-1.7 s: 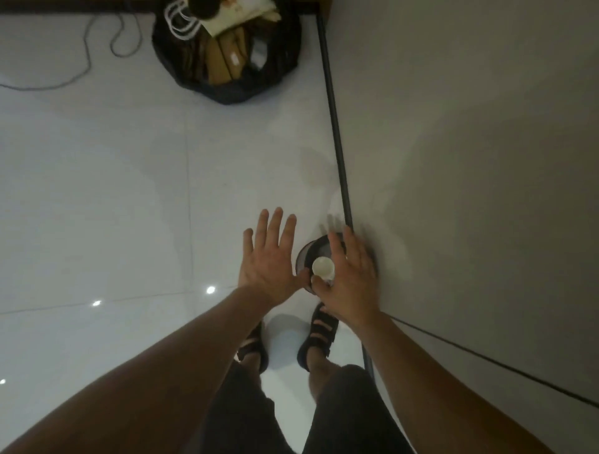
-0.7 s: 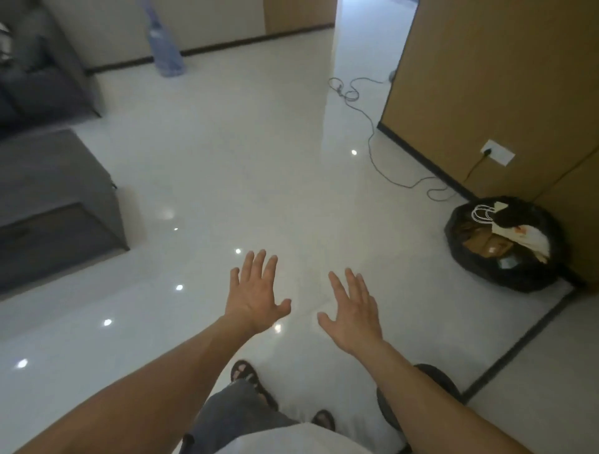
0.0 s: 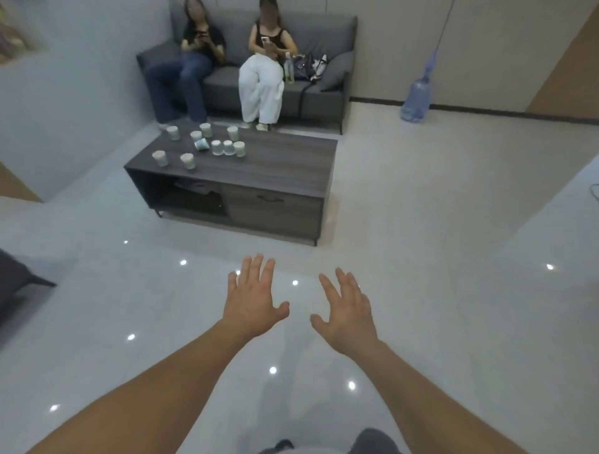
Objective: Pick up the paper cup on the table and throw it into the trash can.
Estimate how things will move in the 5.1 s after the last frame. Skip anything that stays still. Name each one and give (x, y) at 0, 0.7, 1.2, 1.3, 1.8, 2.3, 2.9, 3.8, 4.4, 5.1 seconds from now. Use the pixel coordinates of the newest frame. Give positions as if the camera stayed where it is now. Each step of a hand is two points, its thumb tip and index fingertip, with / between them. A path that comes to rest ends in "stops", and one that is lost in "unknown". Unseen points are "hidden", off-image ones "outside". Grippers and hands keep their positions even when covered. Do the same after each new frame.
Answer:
white and blue paper cup: (240, 149) (240, 149) (240, 149) (240, 149) (240, 149) (240, 149) (232, 148) (207, 129) (216, 98) (268, 130)
white and blue paper cup: (228, 147) (228, 147) (228, 147) (228, 147) (228, 147) (228, 147) (228, 147) (229, 135) (229, 105) (265, 151)
left hand: (290, 300)/(269, 257) (214, 198)/(189, 173) (187, 158)/(167, 138) (184, 149)/(165, 129) (193, 130)/(181, 111) (208, 133)/(204, 121) (224, 148)/(223, 141) (210, 132)/(205, 122) (213, 100)/(217, 89) (259, 134)/(278, 119)
right hand: (311, 310)/(325, 271) (228, 197)/(232, 171) (206, 157)/(207, 138) (202, 150)/(204, 130) (204, 129)/(209, 114) (221, 135)/(228, 125) (228, 146)/(235, 142) (225, 135)/(233, 133) (222, 105)/(235, 102) (256, 149)/(279, 150)

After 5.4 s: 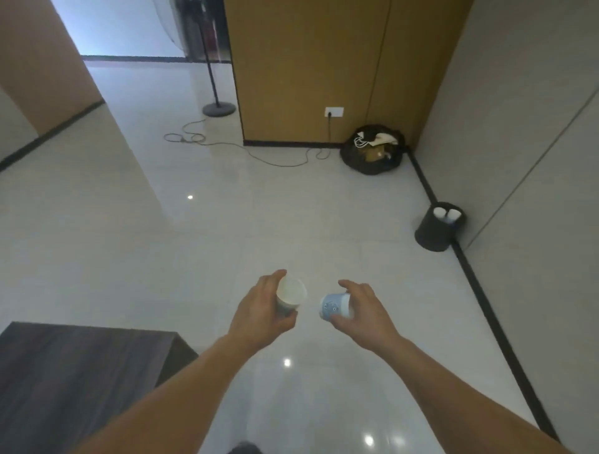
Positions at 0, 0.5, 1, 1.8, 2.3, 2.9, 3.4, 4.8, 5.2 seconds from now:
white and blue paper cup: (289, 295) (369, 217) (437, 175) (467, 148) (454, 179) (442, 212) (441, 212) (441, 212) hidden
white and blue paper cup: (335, 307) (406, 242) (465, 197) (494, 159) (468, 185) (451, 213) (453, 215) (453, 215) hidden
left hand: (298, 314)/(283, 270) (375, 226)/(368, 197) (441, 181)/(439, 160) (473, 151)/(473, 138) (461, 180)/(457, 173) (446, 213)/(443, 205) (450, 204)/(444, 195) (447, 116)/(429, 107) (435, 137)/(414, 129)
right hand: (330, 316)/(339, 282) (403, 243)/(412, 224) (462, 196)/(473, 182) (491, 158)/(498, 150) (465, 184)/(472, 179) (448, 214)/(452, 206) (449, 211)/(456, 200) (452, 120)/(442, 109) (438, 138)/(421, 127)

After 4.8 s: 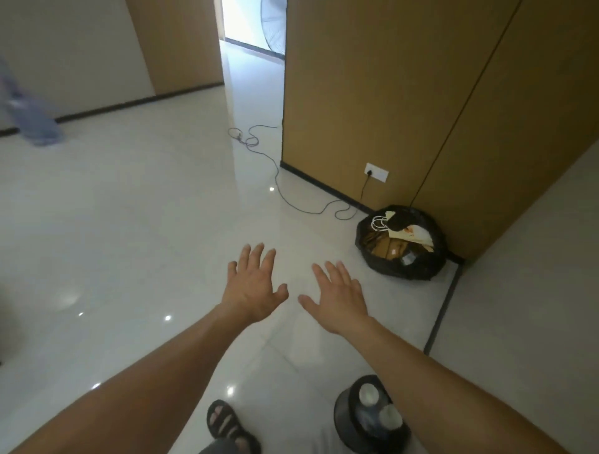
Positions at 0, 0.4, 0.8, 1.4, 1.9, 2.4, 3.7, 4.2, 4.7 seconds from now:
left hand: (286, 281)/(271, 245) (121, 318)/(89, 281) outside outside outside unknown
right hand: (301, 292)/(317, 260) (144, 323)/(162, 278) outside outside outside outside outside outside outside

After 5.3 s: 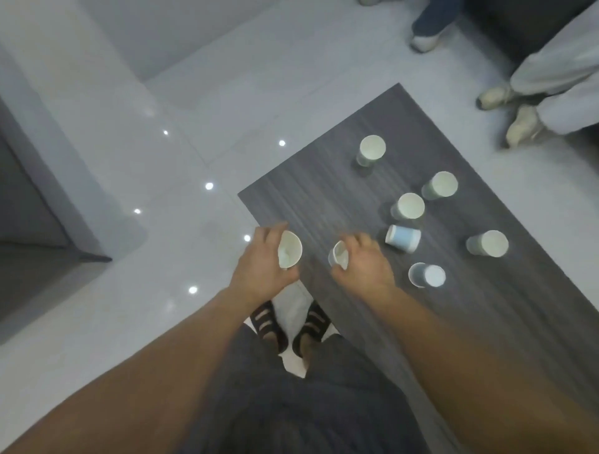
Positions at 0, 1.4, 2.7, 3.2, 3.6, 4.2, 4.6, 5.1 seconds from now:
white and blue paper cup: (288, 250) outside hidden hidden outside outside outside outside
white and blue paper cup: (340, 256) outside hidden hidden outside outside outside outside
left hand: (298, 268)/(285, 223) outside unknown
right hand: (336, 265)/(341, 237) outside unknown

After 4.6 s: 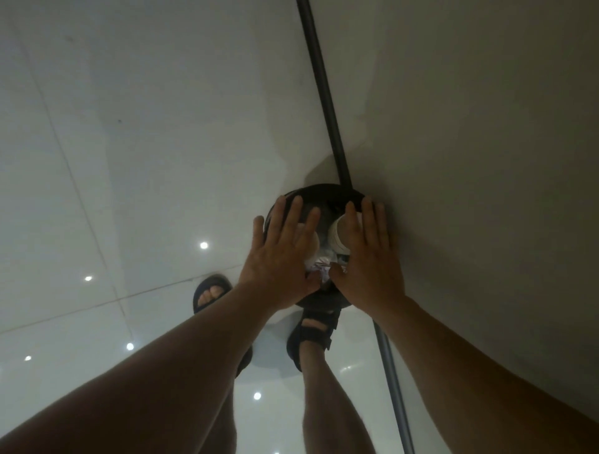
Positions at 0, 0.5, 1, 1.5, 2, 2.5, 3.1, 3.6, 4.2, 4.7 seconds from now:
left hand: (327, 274)/(315, 208) outside/(128, 140) unknown
right hand: (323, 265)/(353, 206) (255, 373)/(369, 125) unknown

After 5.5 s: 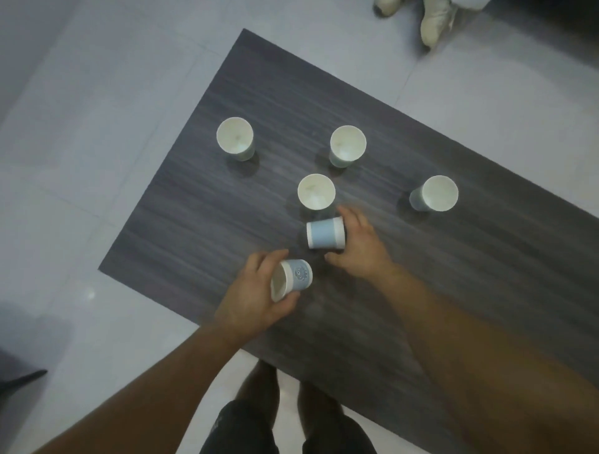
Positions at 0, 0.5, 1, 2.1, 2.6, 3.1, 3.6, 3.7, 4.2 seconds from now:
white and blue paper cup: (292, 278) (286, 291) (367, 412) hidden hidden hidden hidden hidden outside
white and blue paper cup: (326, 234) (360, 265) outside hidden hidden hidden hidden hidden outside
left hand: (299, 292)/(285, 250) (294, 306)/(278, 248) (363, 450)/(413, 350) unknown
right hand: (325, 256)/(338, 208) (350, 287)/(372, 241) outside/(547, 448) unknown

